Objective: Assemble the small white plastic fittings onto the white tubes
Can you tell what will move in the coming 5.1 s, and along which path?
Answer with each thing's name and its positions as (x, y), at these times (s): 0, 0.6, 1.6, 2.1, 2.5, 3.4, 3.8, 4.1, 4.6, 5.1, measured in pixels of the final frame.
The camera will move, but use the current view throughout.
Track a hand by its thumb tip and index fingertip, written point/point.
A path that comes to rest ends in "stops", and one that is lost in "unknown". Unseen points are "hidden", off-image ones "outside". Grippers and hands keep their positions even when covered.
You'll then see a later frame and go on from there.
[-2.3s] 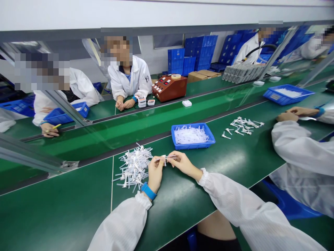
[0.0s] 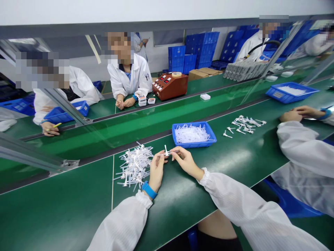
white plastic fitting: (226, 135) (226, 135) (226, 135) (226, 134) (223, 131) (163, 156) (165, 159) (166, 159) (165, 159) (161, 157)
thin white tube: hidden hidden hidden hidden hidden hidden hidden hidden (181, 130) (172, 149)
left hand: (163, 155)/(165, 152) (164, 156)/(165, 155) (162, 156)/(167, 160) (163, 155)/(170, 167) (167, 156)/(172, 167) (163, 155)/(168, 156) (166, 157)/(171, 163) (167, 157)/(171, 162) (166, 156)/(169, 167) (161, 155)/(166, 157)
right hand: (172, 153)/(171, 153) (171, 156)/(168, 155) (169, 163)/(162, 161) (227, 137)/(228, 135) (225, 137)/(223, 137) (175, 154)/(174, 152) (182, 135)/(181, 135) (182, 134)/(180, 134) (180, 130)/(179, 129) (175, 150)/(172, 149)

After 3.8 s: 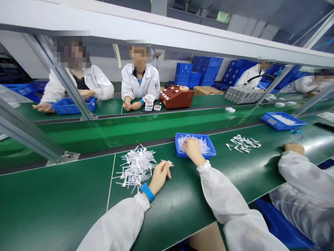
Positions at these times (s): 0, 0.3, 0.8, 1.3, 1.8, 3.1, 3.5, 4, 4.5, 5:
thin white tube: hidden hidden (185, 139) (177, 154) (176, 156) stops
left hand: (170, 162)/(173, 168) (170, 162)/(173, 167) (169, 161)/(171, 172) (165, 159)/(169, 162) (168, 160)/(171, 160) (170, 161)/(173, 162) (172, 161)/(174, 163) (172, 162)/(174, 163) (171, 161)/(173, 162) (170, 159)/(170, 160)
right hand: (185, 143)/(184, 143) (185, 143)/(183, 143) (185, 139)/(183, 138) (179, 156)/(176, 154) (176, 156)/(175, 155) (174, 157)/(173, 156) (174, 158)/(171, 156) (174, 157)/(173, 157) (176, 156)/(171, 155) (178, 153)/(174, 155)

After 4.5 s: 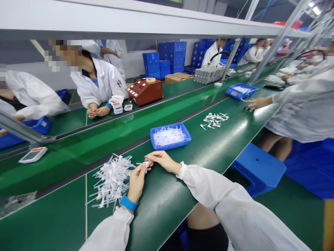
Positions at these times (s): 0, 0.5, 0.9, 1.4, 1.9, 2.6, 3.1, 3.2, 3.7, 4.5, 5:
white plastic fitting: (146, 165) (146, 163) (140, 162) (143, 161) (144, 165) stops
left hand: (146, 164)/(151, 163) (145, 162)/(148, 161) (139, 162)/(141, 162) (142, 162)/(144, 165) (144, 163)/(145, 169) stops
right hand: (149, 157)/(146, 157) (151, 154)/(149, 156) (149, 158)/(149, 160) (148, 167)/(147, 167) stops

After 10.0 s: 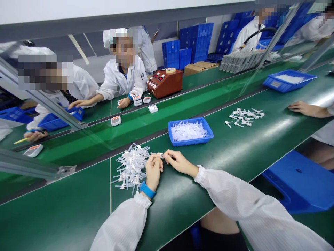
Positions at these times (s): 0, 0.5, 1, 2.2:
left hand: (160, 154)/(161, 160) (160, 154)/(160, 162) (161, 154)/(161, 161) (159, 154)/(161, 153)
right hand: (164, 156)/(166, 162) (164, 156)/(165, 163) (164, 157)/(165, 164) (167, 153)/(164, 152)

